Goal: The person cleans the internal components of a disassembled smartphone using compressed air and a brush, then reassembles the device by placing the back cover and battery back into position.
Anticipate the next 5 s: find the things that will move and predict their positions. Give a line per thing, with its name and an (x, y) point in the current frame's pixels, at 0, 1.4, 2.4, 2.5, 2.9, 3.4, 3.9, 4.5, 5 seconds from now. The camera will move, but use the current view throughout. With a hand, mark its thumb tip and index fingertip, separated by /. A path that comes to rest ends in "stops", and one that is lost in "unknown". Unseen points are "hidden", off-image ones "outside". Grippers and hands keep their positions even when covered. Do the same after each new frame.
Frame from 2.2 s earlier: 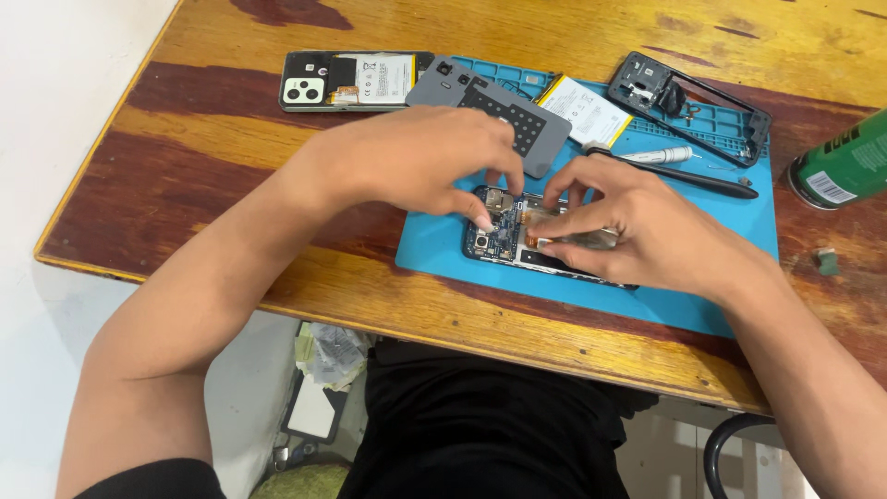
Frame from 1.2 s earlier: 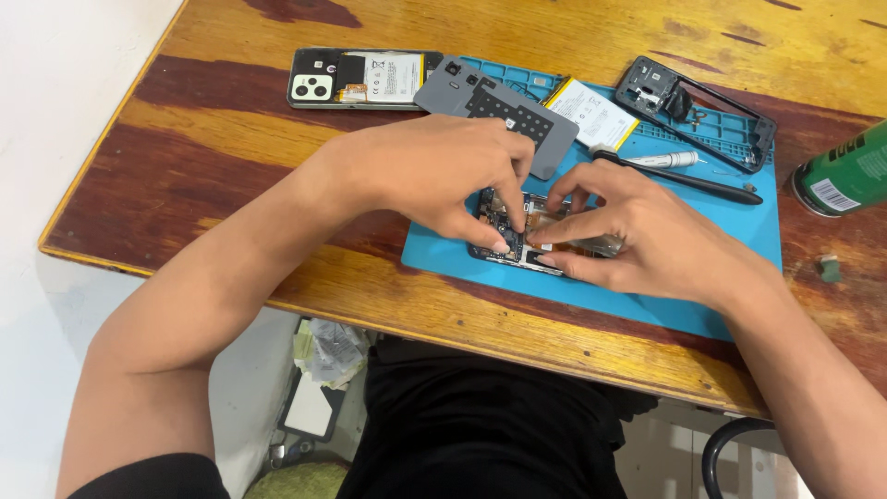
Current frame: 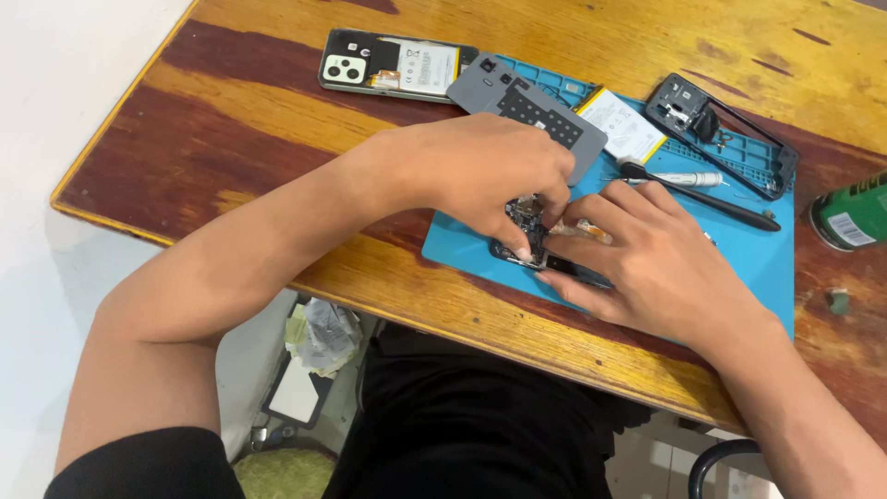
left hand: (518, 259)/(542, 230) (519, 261)/(543, 223) (521, 263)/(545, 223) (521, 263)/(545, 223) (520, 258)/(540, 212) (523, 262)/(548, 220) (535, 234)/(551, 212) (532, 229)/(552, 231) (546, 299)/(561, 256)
right hand: (548, 284)/(556, 249) (555, 292)/(561, 244) (548, 302)/(560, 252) (539, 308)/(556, 253) (522, 306)/(555, 252) (541, 314)/(564, 258) (534, 295)/(564, 243) (581, 298)/(595, 230) (597, 321)/(602, 267)

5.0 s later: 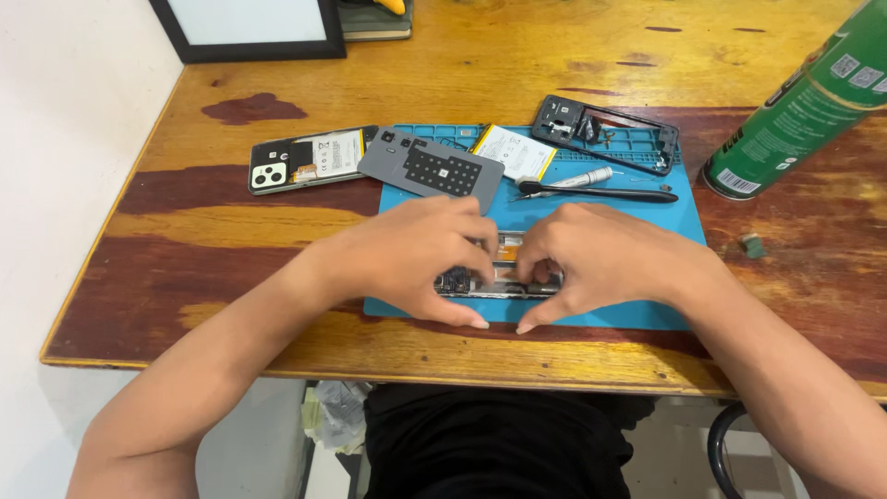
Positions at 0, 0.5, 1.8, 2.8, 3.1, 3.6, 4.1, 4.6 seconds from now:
white phone battery with yellow edges: (514, 154) (514, 154) (514, 154) (521, 154) (539, 125) (548, 205) (528, 255) (536, 245)
left hand: (474, 328)/(478, 285) (475, 332)/(477, 294) (484, 276)/(496, 264) (488, 291)/(487, 269) (484, 298)/(479, 282) (468, 330)/(474, 291) (462, 325)/(476, 292) (457, 328)/(474, 296)
right hand: (526, 334)/(523, 282) (538, 344)/(540, 299) (524, 284)/(546, 260) (527, 181)/(549, 136) (552, 135)/(567, 119) (567, 217)/(565, 199) (547, 259)/(537, 234) (548, 238)/(547, 235)

